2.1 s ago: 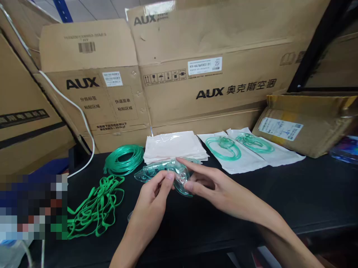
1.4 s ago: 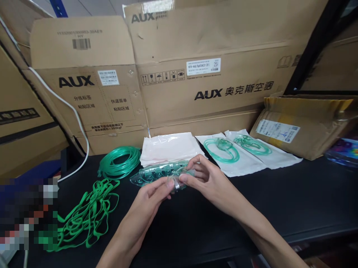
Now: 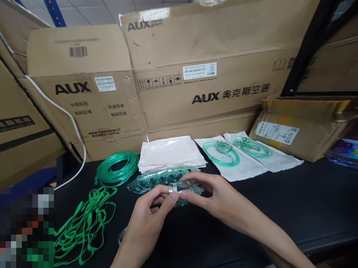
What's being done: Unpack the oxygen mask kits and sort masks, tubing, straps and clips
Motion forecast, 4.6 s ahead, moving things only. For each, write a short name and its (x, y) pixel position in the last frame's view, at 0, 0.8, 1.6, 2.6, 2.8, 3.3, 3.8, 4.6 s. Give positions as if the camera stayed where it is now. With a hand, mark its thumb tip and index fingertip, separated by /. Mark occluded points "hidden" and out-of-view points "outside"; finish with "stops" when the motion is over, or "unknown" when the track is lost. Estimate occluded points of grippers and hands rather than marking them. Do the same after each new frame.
clear green oxygen mask: (181, 193) (185, 191) (183, 191) (190, 194) (190, 197) (191, 194) (194, 197) (196, 228)
metal nose clip: (175, 188) (179, 184) (176, 185) (176, 195) (176, 197) (177, 197) (174, 202) (130, 236)
left hand: (179, 190)/(180, 199) (177, 189)/(177, 189) (178, 191)/(180, 194) (177, 202)/(181, 184) (178, 204)/(181, 185) (178, 205)/(185, 186) (177, 208)/(182, 190) (134, 242)/(138, 221)
right hand: (181, 194)/(178, 184) (183, 183)/(178, 180) (180, 187)/(171, 182) (182, 204)/(182, 188) (188, 212)/(183, 189) (183, 199)/(183, 187) (189, 205)/(187, 188) (192, 235)/(188, 218)

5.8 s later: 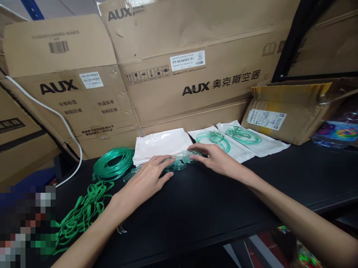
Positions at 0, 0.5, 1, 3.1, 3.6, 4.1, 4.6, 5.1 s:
clear green oxygen mask: (189, 157) (188, 161) (183, 162) hidden hidden (190, 162) stops
white and clear packaging pouch: (221, 142) (221, 142) (221, 142) hidden (203, 156) (162, 145) (170, 145) (170, 145)
coiled green tubing: (214, 141) (214, 141) (214, 141) hidden (207, 155) (228, 161) (257, 169) (192, 201)
clear green oxygen mask: (216, 137) (216, 137) (216, 137) hidden (192, 138) (205, 149) (222, 163) (174, 181)
green elastic strap: hidden hidden hidden hidden (191, 136) (204, 145) (221, 156) (173, 180)
left hand: (172, 172)/(177, 159) (172, 172)/(175, 160) (172, 172)/(175, 160) (193, 148)/(199, 159) (165, 140)/(164, 148) (133, 143)/(129, 139) (171, 146)/(167, 137) (174, 150)/(174, 140)
right hand: (191, 155)/(186, 150) (193, 159)/(185, 155) (186, 160)/(180, 157) unknown

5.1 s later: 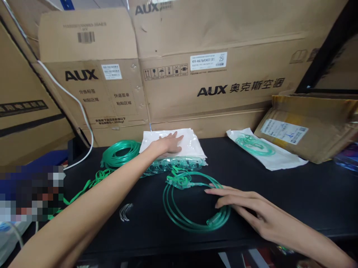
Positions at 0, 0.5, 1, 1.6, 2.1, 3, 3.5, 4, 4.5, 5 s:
coiled green tubing: (196, 203) (191, 204) (187, 223) (187, 224) (190, 221) (193, 214) (205, 215) (166, 138) (122, 151) (122, 151)
clear green oxygen mask: (180, 180) (181, 180) (177, 201) (173, 202) (174, 200) (164, 196) (158, 193) (158, 193) (158, 193) (165, 198)
green elastic strap: (178, 179) (179, 179) (168, 205) (163, 209) (158, 211) (146, 215) stops
left hand: (182, 149)/(182, 140) (193, 141)/(191, 138) (176, 163)/(178, 180) (183, 186)/(181, 202) (172, 201)/(168, 204) (201, 189)/(210, 178) (218, 183)/(221, 177) (148, 121)/(150, 125) (112, 139)/(111, 138) (159, 207)/(165, 188)
right hand: (230, 206)/(216, 207) (197, 186)/(194, 184) (190, 191)/(190, 193) (192, 193)/(183, 196) (192, 189)/(187, 197) (220, 239)/(209, 222) (239, 215)/(231, 188) (185, 134)/(178, 136) (140, 137)/(137, 129) (169, 199)/(161, 189)

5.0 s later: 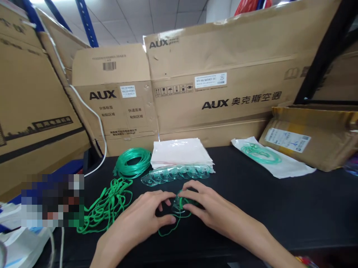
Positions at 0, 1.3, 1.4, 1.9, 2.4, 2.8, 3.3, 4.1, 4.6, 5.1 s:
clear green oxygen mask: (181, 203) (201, 180) (201, 180) (221, 174) (216, 176) (218, 176) (212, 174) (206, 186) (205, 186) (213, 180)
green elastic strap: (172, 221) (184, 192) (188, 187) (200, 186) (193, 186) (203, 185) (198, 192) (196, 203) (195, 209) (198, 201)
left hand: (173, 213)/(178, 196) (189, 192)/(192, 192) (187, 192)/(192, 193) (190, 195)/(195, 199) (191, 196)/(193, 200) (191, 195)/(191, 182) (192, 199)/(194, 203) (193, 196)/(193, 203) (195, 196)/(196, 199) (198, 199)/(197, 199)
right hand: (184, 205)/(174, 196) (195, 190)/(191, 175) (195, 189)/(191, 175) (210, 175)/(204, 163) (205, 176)/(199, 163) (213, 176)/(205, 163) (208, 179)/(199, 163) (201, 198)/(191, 176) (204, 197)/(192, 177) (211, 187)/(201, 168)

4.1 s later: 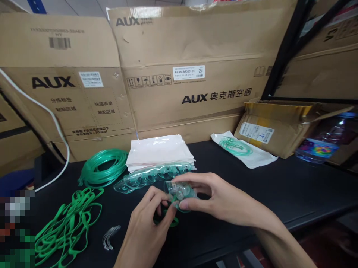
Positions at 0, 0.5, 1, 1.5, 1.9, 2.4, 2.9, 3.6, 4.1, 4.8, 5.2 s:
clear green oxygen mask: (181, 193) (183, 192) (192, 182) (200, 160) (199, 166) (201, 169) (197, 176) (167, 191) (167, 185) (168, 192) (170, 188)
green elastic strap: (173, 211) (172, 218) (176, 206) (174, 221) (175, 221) (177, 216) (78, 205) hidden hidden hidden hidden
left hand: (172, 200)/(172, 208) (174, 200)/(175, 203) (176, 202)/(176, 202) (169, 205)/(171, 209) (179, 237)/(174, 195) (168, 208)/(170, 212) (81, 198)/(72, 183) (165, 192)/(163, 190) (160, 186)/(166, 190) (164, 192)/(167, 188) (159, 186)/(154, 187)
right hand: (178, 206)/(167, 179) (181, 203)/(170, 179) (189, 189)/(180, 168) (196, 167)/(194, 152) (197, 173)/(192, 153) (197, 174)/(192, 155) (191, 180)/(185, 161) (169, 203)/(158, 183) (165, 187)/(161, 175) (165, 188)/(161, 188) (166, 182)/(164, 182)

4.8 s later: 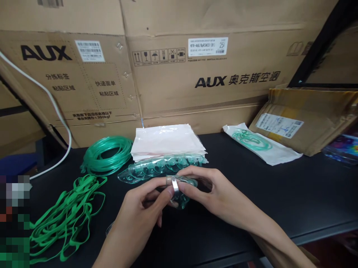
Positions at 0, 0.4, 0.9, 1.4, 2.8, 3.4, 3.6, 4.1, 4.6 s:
clear green oxygen mask: (181, 188) (184, 183) (184, 181) (181, 182) (185, 193) (189, 195) (198, 197) (217, 209) (222, 211)
metal nose clip: (175, 186) (177, 179) (175, 176) (173, 176) (174, 194) (173, 191) (168, 197) (136, 226) (119, 230)
left hand: (177, 188)/(178, 183) (171, 181)/(164, 181) (174, 185)/(175, 183) (171, 185)/(173, 184) (175, 200)/(181, 182) (175, 197)/(179, 178) (170, 199)/(173, 188) (139, 229)/(143, 219) (127, 232)/(135, 202)
right hand: (178, 184)/(173, 183) (180, 176)/(176, 175) (179, 174)/(175, 172) (179, 178)/(170, 172) (187, 206)/(180, 188) (188, 204)/(180, 182) (203, 210)/(194, 181) (217, 214)/(210, 198) (222, 215)/(214, 199)

